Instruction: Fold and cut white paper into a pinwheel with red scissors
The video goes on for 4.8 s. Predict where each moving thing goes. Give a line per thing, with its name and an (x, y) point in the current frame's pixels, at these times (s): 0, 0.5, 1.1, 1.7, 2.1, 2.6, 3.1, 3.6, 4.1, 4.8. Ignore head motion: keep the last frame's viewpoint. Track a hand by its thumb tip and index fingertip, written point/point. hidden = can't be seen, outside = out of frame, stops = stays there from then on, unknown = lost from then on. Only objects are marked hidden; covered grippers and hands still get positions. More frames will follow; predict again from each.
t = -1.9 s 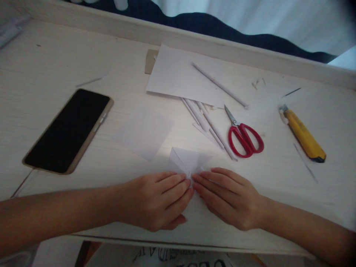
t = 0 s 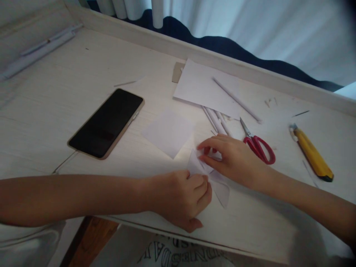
left hand: (206, 229)/(209, 191) (206, 231)/(208, 190) (205, 232)/(207, 191) (204, 219)/(208, 190) (203, 210)/(207, 190) (198, 203)/(205, 190) (199, 204)/(205, 190) (201, 207)/(207, 190) (204, 210)/(206, 189) (205, 213)/(205, 191)
right hand: (203, 157)/(200, 151) (208, 157)/(203, 146) (206, 161)/(201, 150) (205, 162)/(203, 153) (206, 160)/(206, 156) (211, 163)/(206, 161) (210, 159)/(204, 156) (216, 173)/(207, 169) (220, 183)/(209, 177) (218, 186)/(210, 179)

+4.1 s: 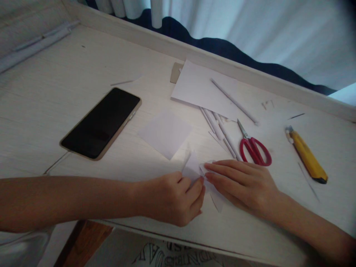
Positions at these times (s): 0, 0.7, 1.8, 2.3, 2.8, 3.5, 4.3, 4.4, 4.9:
left hand: (200, 212)/(203, 191) (202, 215)/(202, 192) (203, 220)/(203, 191) (203, 219)/(201, 192) (203, 219)/(201, 192) (202, 219)/(202, 191) (206, 239)/(204, 186) (205, 239)/(203, 187) (202, 240)/(207, 187)
right hand: (217, 184)/(207, 178) (216, 187)/(208, 180) (212, 188)/(206, 180) (213, 185)/(208, 180) (217, 192)/(207, 179) stops

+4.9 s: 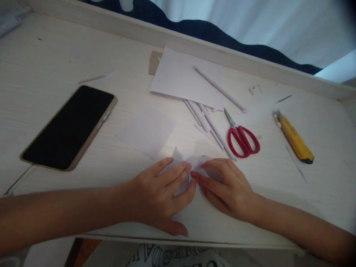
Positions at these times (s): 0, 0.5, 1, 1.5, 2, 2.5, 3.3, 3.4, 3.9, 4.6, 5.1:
left hand: (188, 241)/(193, 184) (188, 241)/(192, 183) (188, 240)/(190, 181) (186, 240)/(190, 181) (188, 239)/(189, 180) (184, 212)/(195, 195) (183, 210)/(194, 194) (183, 210)/(194, 194) (186, 209)/(191, 192) (193, 230)/(187, 185) (191, 225)/(187, 183)

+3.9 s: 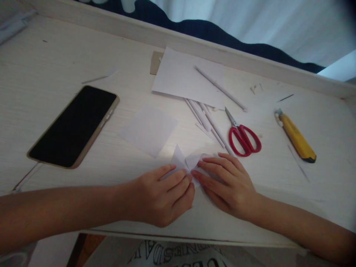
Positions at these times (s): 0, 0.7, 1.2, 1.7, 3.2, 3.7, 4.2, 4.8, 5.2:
left hand: (187, 206)/(192, 189) (194, 226)/(188, 183) (192, 221)/(188, 181) (176, 164)/(184, 140) (175, 189)/(168, 177) (180, 180)/(174, 182) (179, 190)/(172, 186) (178, 190)/(177, 190) (171, 183)/(169, 183)

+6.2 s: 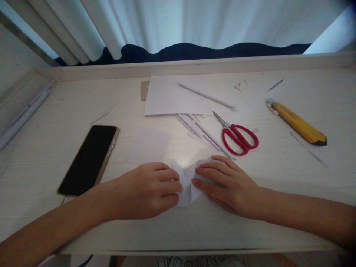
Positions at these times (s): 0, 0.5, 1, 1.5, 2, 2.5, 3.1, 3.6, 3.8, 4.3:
left hand: (176, 198)/(176, 200) (185, 186)/(181, 187) (186, 179)/(186, 178) (191, 181)/(189, 180) (191, 180)/(187, 178) (191, 181)/(185, 179) (188, 188)/(186, 183) (181, 223)/(187, 192) (182, 226)/(187, 191) (181, 226)/(188, 192)

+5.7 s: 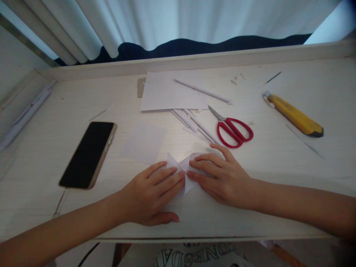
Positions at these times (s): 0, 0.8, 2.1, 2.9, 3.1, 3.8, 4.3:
left hand: (177, 222)/(184, 185) (177, 235)/(177, 197) (179, 239)/(176, 197) (179, 240)/(177, 196) (179, 241)/(177, 196) (175, 239)/(177, 194) (180, 243)/(180, 192)
right hand: (199, 181)/(190, 176) (199, 179)/(197, 177) (196, 179)/(190, 176) (197, 180)/(191, 177) (197, 181)/(192, 176) (194, 191)/(191, 176) (195, 190)/(191, 177)

